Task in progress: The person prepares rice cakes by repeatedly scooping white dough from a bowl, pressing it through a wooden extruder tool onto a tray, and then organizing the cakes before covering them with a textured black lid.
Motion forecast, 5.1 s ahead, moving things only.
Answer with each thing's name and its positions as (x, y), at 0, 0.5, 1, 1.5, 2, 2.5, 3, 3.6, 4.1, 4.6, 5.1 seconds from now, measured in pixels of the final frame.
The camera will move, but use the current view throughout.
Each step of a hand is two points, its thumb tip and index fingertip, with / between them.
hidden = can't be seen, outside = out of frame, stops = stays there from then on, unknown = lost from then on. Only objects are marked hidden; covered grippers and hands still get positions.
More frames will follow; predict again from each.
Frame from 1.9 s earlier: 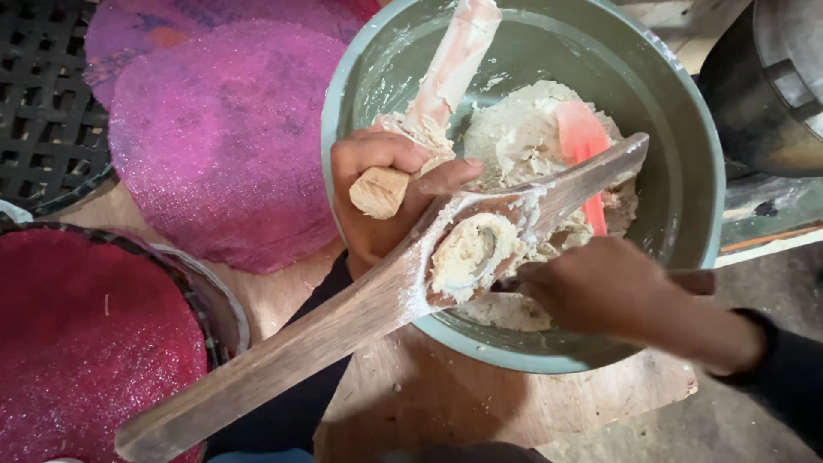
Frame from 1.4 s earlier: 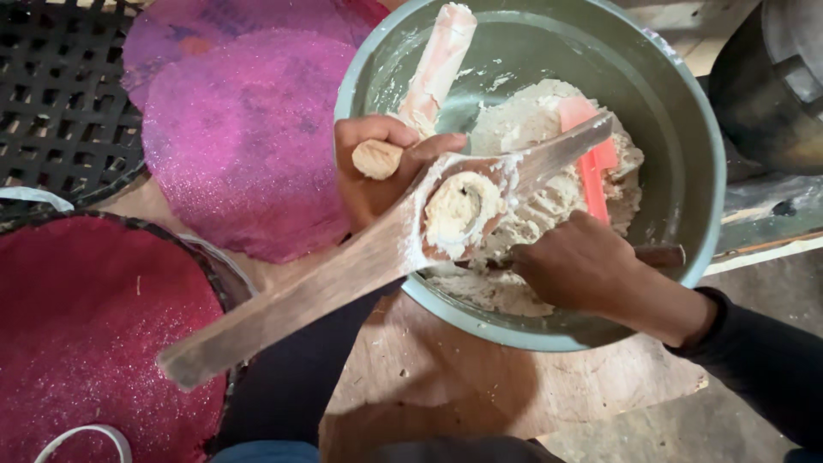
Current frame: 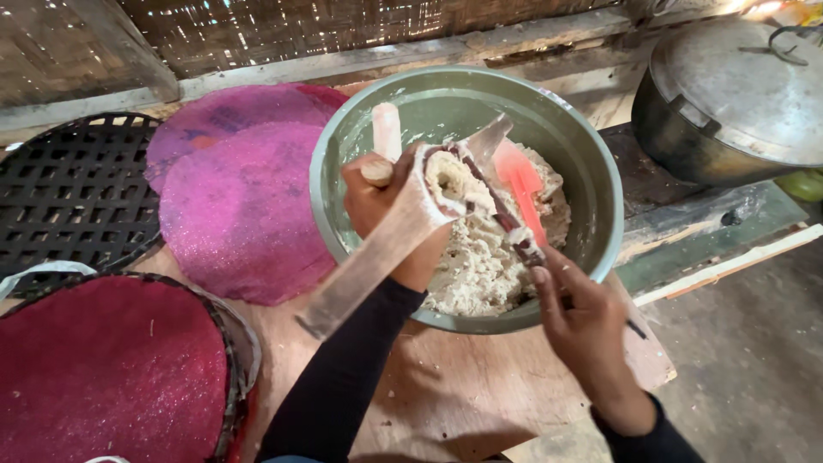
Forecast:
dark wooden extruder with metal barrel: (442, 183) (283, 128) outside outside outside outside outside outside (3, 448) outside outside
light wooden plunger with cross handle: (382, 161) (347, 181) (237, 382) (77, 386) outside (57, 396) outside outside (5, 401) outside outside
knife with brown handle: (525, 244) (548, 247) (536, 215) stops
left hand: (444, 158)/(404, 160) (342, 142)/(301, 108) (88, 252)/(65, 215) outside outside outside/(1, 436) outside outside outside outside outside
right hand: (541, 269)/(544, 247) (553, 260)/(552, 254) (327, 376)/(280, 347) (44, 422)/(84, 347) outside (88, 437)/(104, 380) (154, 275)/(211, 307) (124, 329)/(191, 337) (122, 334)/(197, 309) (67, 386)/(161, 365) (71, 383)/(142, 356)

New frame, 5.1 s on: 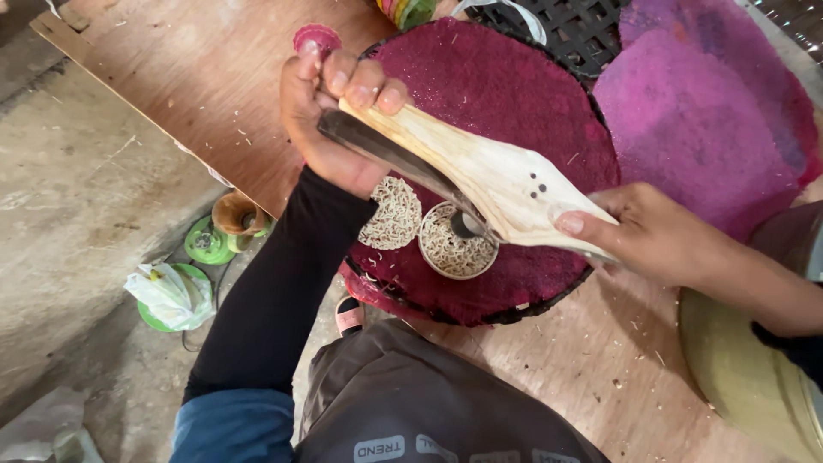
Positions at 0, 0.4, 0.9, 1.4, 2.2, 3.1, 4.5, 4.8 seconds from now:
dark wooden extruder with metal barrel: (478, 216) (516, 219) (378, 181) (371, 185) (541, 287) outside outside outside
light wooden plunger with cross handle: (514, 193) (576, 198) (482, 175) (470, 181) (610, 339) outside outside outside
white plastic ring mold: (458, 240) (458, 240) (473, 256) (497, 265) hidden (524, 278) stops
left hand: (298, 43)/(320, 68) (459, 232)/(494, 143) (496, 227)/(492, 176) (489, 234)/(484, 187) (564, 292)/(584, 252) outside outside outside
right hand: (558, 224)/(575, 247) (632, 233)/(586, 232) (471, 291)/(469, 219) (481, 289)/(492, 210) (815, 133)/outside outside outside outside

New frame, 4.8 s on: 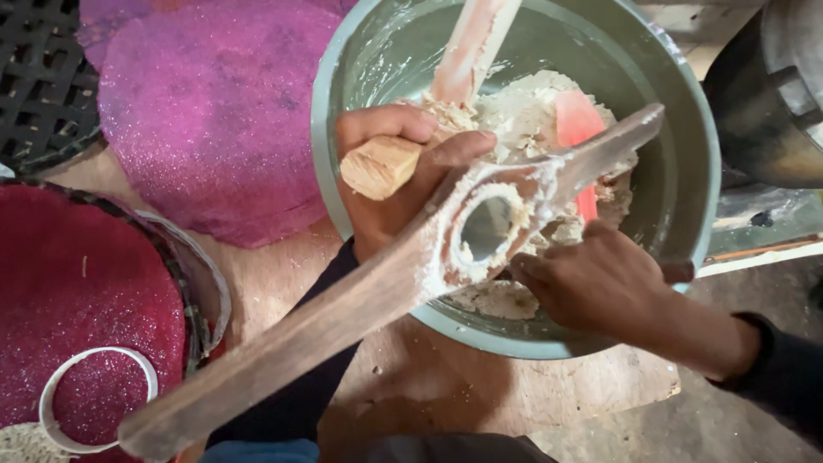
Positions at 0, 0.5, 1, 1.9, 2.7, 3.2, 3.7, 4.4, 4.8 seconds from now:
dark wooden extruder with metal barrel: (486, 229) (488, 209) (531, 219) (418, 137) outside outside outside outside outside
light wooden plunger with cross handle: (435, 122) (421, 136) (481, 143) (326, 94) outside outside outside outside outside
knife with brown handle: (617, 273) (668, 288) (616, 255) (593, 238) (586, 203) (586, 203) (586, 203) hidden hidden
left hand: (508, 182)/(477, 135) (510, 175)/(483, 157) (533, 186)/(509, 172) (439, 147)/(394, 103) outside outside outside outside outside
right hand: (535, 278)/(535, 274) (742, 311)/(734, 284) (680, 309)/(657, 268) (660, 308)/(654, 273) (372, 446)/(327, 340) outside outside/(46, 443) (209, 220)/(252, 247) (142, 292)/(198, 294)

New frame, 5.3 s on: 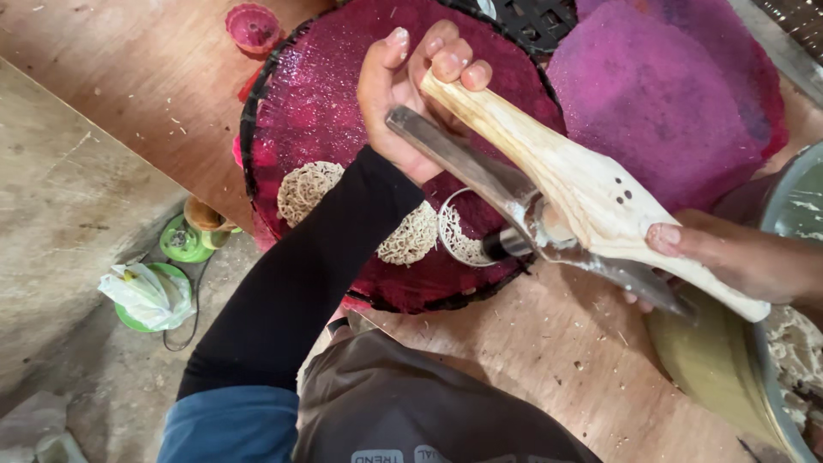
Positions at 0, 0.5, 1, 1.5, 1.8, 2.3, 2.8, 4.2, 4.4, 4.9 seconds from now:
dark wooden extruder with metal barrel: (543, 225) (487, 199) (496, 209) (541, 198) (489, 188) (430, 187) (339, 148) (313, 32) (301, 28) (344, 43)
light wooden plunger with cross handle: (594, 199) (532, 176) (540, 187) (607, 185) (586, 186) (522, 170) (444, 130) (354, 1) outside (379, 5)
white plastic ring mold: (475, 228) (475, 228) (475, 228) (475, 228) (475, 228) (490, 248) (509, 234) (336, 98) stops
left hand: (394, 33)/(422, 57) (318, 1)/(346, 27) (343, 15)/(375, 34) (426, 47)/(432, 14) (547, 222)/(542, 177) (509, 221)/(498, 157) (454, 190)/(438, 125) outside outside outside
right hand: (650, 233)/(625, 270) (579, 217)/(590, 236) (587, 226)/(600, 246) (641, 241)/(612, 236) (643, 267)/(563, 246) (493, 276)/(502, 218) (507, 258)/(509, 199) (443, 35)/(442, 118) (423, 17)/(440, 114) (451, 27)/(494, 105)

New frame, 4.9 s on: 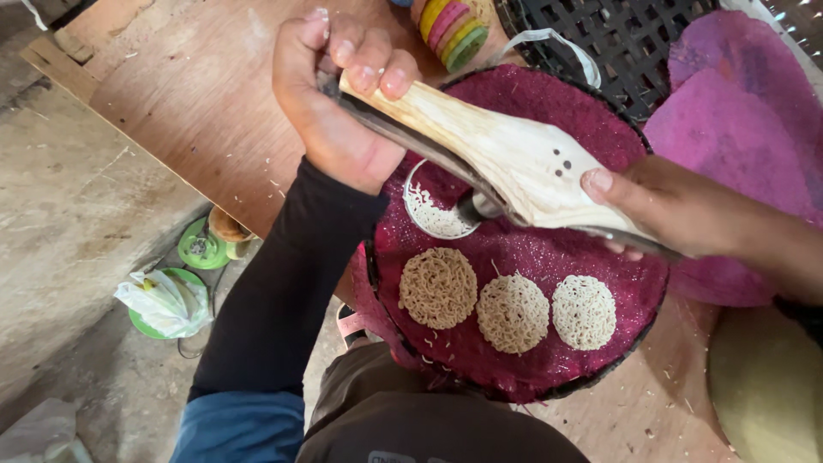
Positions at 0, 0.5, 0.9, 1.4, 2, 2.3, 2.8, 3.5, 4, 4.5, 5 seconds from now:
dark wooden extruder with metal barrel: (495, 199) (426, 161) (445, 193) outside outside outside outside outside outside outside outside
light wooden plunger with cross handle: (540, 174) (503, 168) (531, 177) outside outside outside outside outside outside outside outside
left hand: (306, 12)/(323, 58) outside/(281, 32) (521, 219)/(532, 112) outside outside outside outside outside outside outside outside
right hand: (590, 179)/(605, 236) (549, 188)/(572, 227) (594, 216)/(583, 221) outside outside outside outside outside outside outside outside

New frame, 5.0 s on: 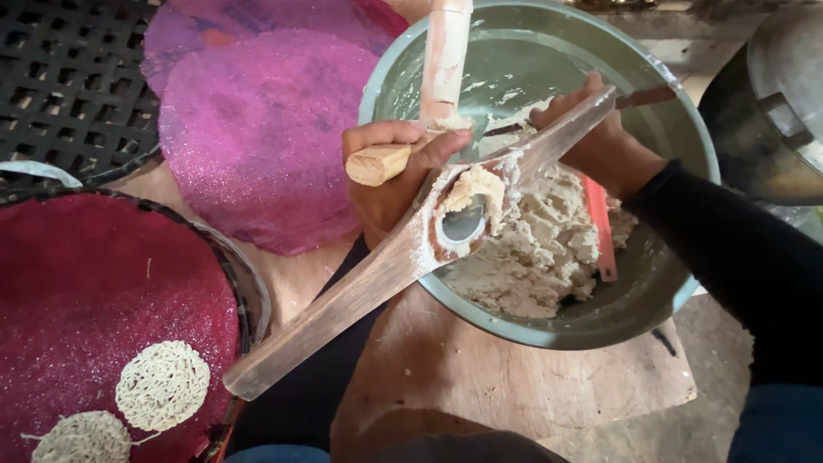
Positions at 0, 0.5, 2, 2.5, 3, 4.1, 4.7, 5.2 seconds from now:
dark wooden extruder with metal barrel: (465, 212) (465, 208) (535, 214) (537, 179) (438, 141) (367, 399) outside outside
light wooden plunger with cross handle: (431, 131) (426, 134) (502, 134) (480, 131) (375, 105) (477, 240) (347, 439) (6, 399)
knife with brown handle: (579, 109) (625, 128) (653, 288) (587, 221) (661, 281) (665, 228) (665, 228) hidden
left hand: (480, 167)/(458, 126) (479, 165)/(452, 135) (531, 184)/(539, 161) (556, 174)/(522, 133) (486, 151)/(456, 108) (372, 345)/(349, 245) (20, 385)/(96, 290) outside
right hand: (548, 136)/(559, 131) (540, 153)/(524, 139) (644, 294)/(622, 253) (622, 258)/(628, 232) (640, 306)/(638, 286) (577, 389)/(569, 379) (461, 366)/(450, 317) outside/(17, 301)

